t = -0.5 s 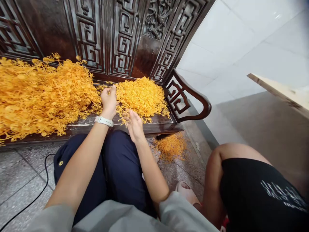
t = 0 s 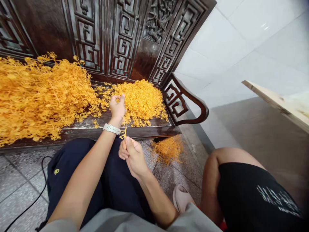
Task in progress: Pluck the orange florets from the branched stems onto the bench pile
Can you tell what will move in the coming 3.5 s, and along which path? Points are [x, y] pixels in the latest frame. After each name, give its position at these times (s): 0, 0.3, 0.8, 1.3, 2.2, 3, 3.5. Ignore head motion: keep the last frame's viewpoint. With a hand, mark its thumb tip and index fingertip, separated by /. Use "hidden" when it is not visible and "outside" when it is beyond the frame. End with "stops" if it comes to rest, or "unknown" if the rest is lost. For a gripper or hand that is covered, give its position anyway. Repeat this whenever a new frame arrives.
orange branched floret stem: [125, 124] [121, 115] [123, 114] [126, 121] [136, 114] hidden hidden
left hand: [123, 94]/[120, 100] [119, 91]/[115, 99] [118, 88]/[121, 99] [138, 97]/[130, 107] [130, 100]/[129, 103] [105, 108]/[103, 103] [98, 106]/[100, 102]
right hand: [126, 136]/[125, 151] [96, 221]/[107, 224] [158, 108]/[152, 110] [132, 126]/[131, 132] [141, 116]/[141, 116] [162, 151]/[163, 153] [125, 127]/[124, 123]

